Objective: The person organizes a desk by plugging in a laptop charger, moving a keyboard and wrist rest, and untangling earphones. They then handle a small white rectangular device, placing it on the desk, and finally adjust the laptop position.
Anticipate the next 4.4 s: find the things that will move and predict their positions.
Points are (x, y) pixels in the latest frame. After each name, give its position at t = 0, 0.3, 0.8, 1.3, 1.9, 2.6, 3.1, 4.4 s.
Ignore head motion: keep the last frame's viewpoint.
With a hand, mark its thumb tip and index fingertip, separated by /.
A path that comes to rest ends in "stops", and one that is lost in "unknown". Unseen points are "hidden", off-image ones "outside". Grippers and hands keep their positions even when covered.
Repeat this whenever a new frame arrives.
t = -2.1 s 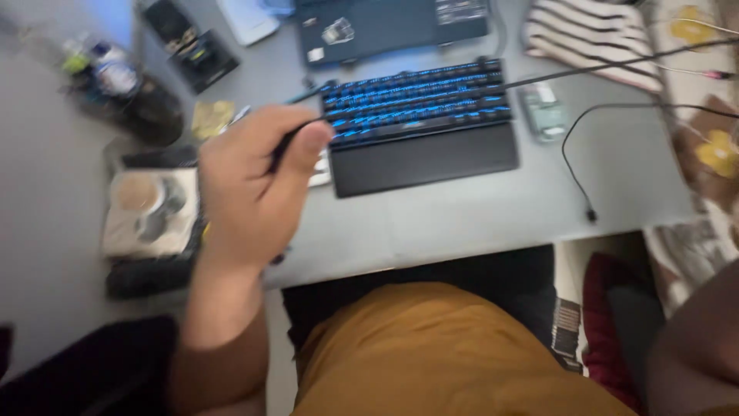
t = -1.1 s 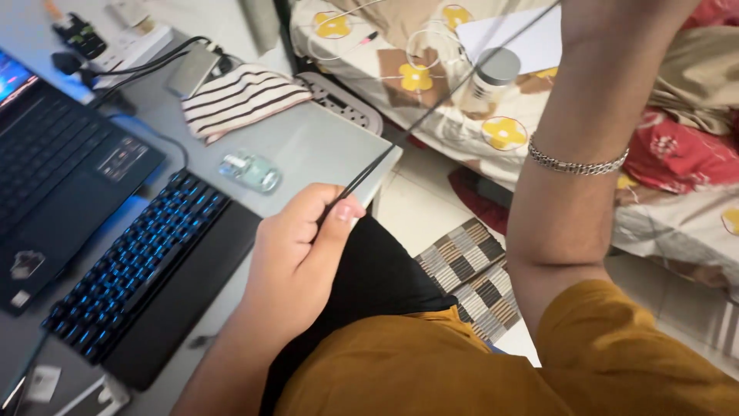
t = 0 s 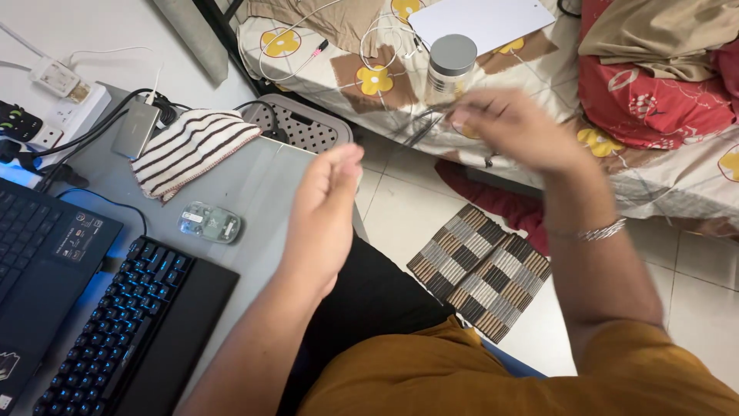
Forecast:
black wired earphones: (445, 112) (472, 101) (512, 86) stops
white and gray rectangular cleaning brush: outside outside outside outside outside (158, 398) (307, 288) (308, 296)
left hand: (350, 165)/(357, 150) (333, 219)/(340, 202) (337, 247)/(349, 233) outside outside outside (266, 312)/(259, 286) (279, 312)/(262, 284)
right hand: (455, 115)/(447, 119) outside (417, 126)/(408, 133) (190, 381)/(177, 388) outside outside/(132, 394) (306, 322)/(303, 276) (311, 324)/(316, 284)

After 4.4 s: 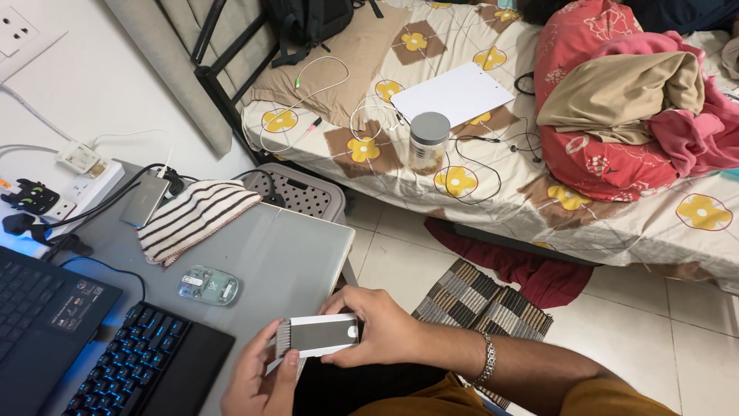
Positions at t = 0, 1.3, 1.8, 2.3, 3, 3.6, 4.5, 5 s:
white and gray rectangular cleaning brush: (319, 335) (291, 360) (292, 365) (291, 367) (292, 369) (321, 352) (310, 362) (311, 360)
left hand: (292, 349)/(276, 323) (259, 379)/(248, 355) (258, 388)/(253, 360) (257, 389)/(250, 362) (258, 394)/(249, 365) (297, 374)/(289, 342) (281, 385)/(275, 348) (285, 389)/(275, 351)
right hand: (325, 359)/(329, 319) (332, 337)/(309, 332) (340, 334)/(311, 329) (339, 342)/(310, 329) (336, 333)/(307, 332) (345, 324)/(321, 321) (339, 330)/(314, 326) (342, 327)/(315, 328)

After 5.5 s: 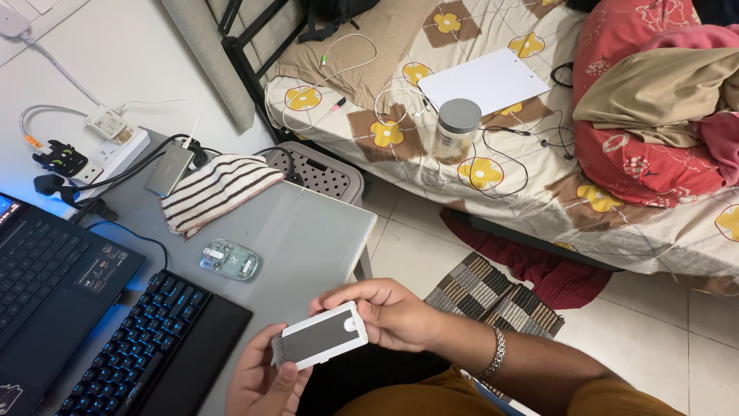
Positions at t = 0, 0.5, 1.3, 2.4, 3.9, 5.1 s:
white and gray rectangular cleaning brush: (321, 336) (307, 343) (309, 350) (316, 341) (331, 337) (328, 338)
left hand: (294, 364)/(286, 328) (279, 368)/(274, 336) (285, 379)/(278, 345) (294, 363)/(285, 331) (302, 347)/(297, 334) (300, 352)/(300, 334)
right hand: (356, 311)/(326, 304) (348, 358)/(311, 312) (326, 381)/(304, 326) (329, 369)/(302, 320) (341, 355)/(320, 317) (339, 355)/(319, 316)

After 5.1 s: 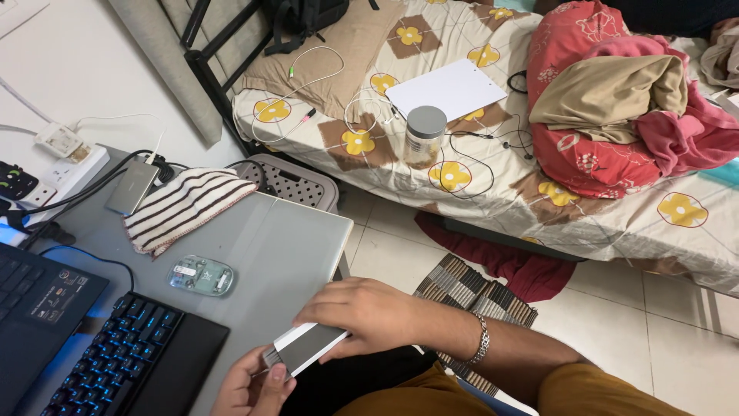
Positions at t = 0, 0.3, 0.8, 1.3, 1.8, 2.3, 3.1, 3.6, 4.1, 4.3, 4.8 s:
white and gray rectangular cleaning brush: (307, 347) (305, 346) (305, 350) (305, 350) (315, 335) (345, 307) (338, 308) (331, 324) stops
left hand: (280, 365)/(278, 346) (277, 367)/(274, 345) (271, 367)/(278, 355) (271, 364)/(282, 358) (295, 350)/(279, 339) (314, 321)/(308, 300) (306, 338)/(298, 312) (313, 349)/(292, 311) (314, 355)/(281, 305) (310, 352)/(297, 322) (310, 354)/(295, 326)
right hand: (319, 361)/(297, 323) (321, 363)/(298, 320) (326, 364)/(297, 324) (326, 364)/(297, 326) (333, 352)/(306, 314) (356, 327)/(337, 283) (354, 329)/(333, 285) (350, 347)/(324, 305) (354, 354)/(327, 305) (352, 355)/(326, 305) (349, 351)/(322, 303)

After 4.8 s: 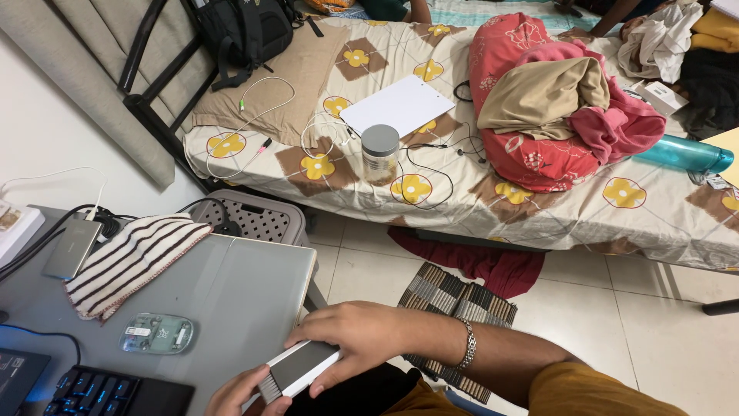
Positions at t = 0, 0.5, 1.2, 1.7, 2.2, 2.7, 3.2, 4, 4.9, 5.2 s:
left hand: (288, 398)/(269, 369) (287, 404)/(269, 372) (289, 393)/(271, 369) (286, 401)/(271, 366) (283, 395)/(268, 371) (291, 396)/(276, 367) (286, 396)/(274, 364) (281, 387)/(269, 364) (289, 415)/(264, 380) (266, 402)/(269, 373)
right hand: (318, 394)/(286, 346) (316, 389)/(292, 348) (311, 387)/(289, 349) (313, 385)/(291, 347) (319, 378)/(296, 346) (323, 373)/(300, 339) (325, 372)/(301, 343) (318, 380)/(295, 344) (322, 379)/(293, 345) (325, 389)/(291, 353)

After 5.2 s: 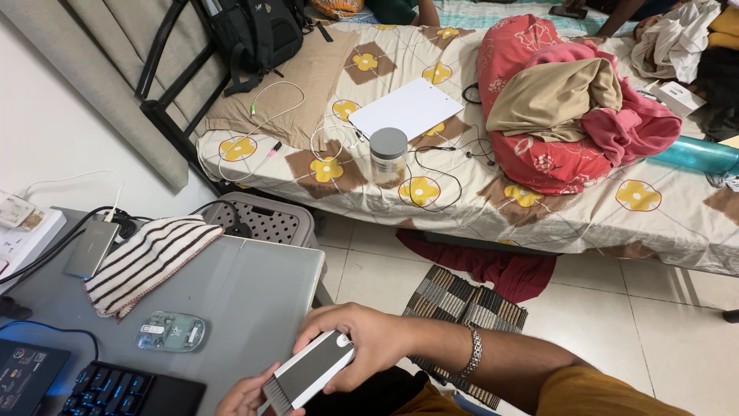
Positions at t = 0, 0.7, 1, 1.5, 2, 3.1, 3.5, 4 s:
white and gray rectangular cleaning brush: (309, 370) (302, 364) (299, 381) (296, 384) (294, 388) (296, 384) (298, 379) (299, 378)
left hand: (273, 403)/(276, 375) (278, 403)/(258, 374) (277, 400)/(257, 376) (296, 389)/(264, 370) (298, 396)/(261, 376) (282, 396)/(278, 382) (277, 389)/(278, 380) (279, 389)/(278, 380)
right hand: (330, 391)/(296, 355) (315, 390)/(284, 343) (309, 393)/(273, 369) (304, 390)/(277, 380) (302, 412)/(278, 387) (301, 406)/(277, 388) (297, 410)/(279, 386) (294, 402)/(279, 385)

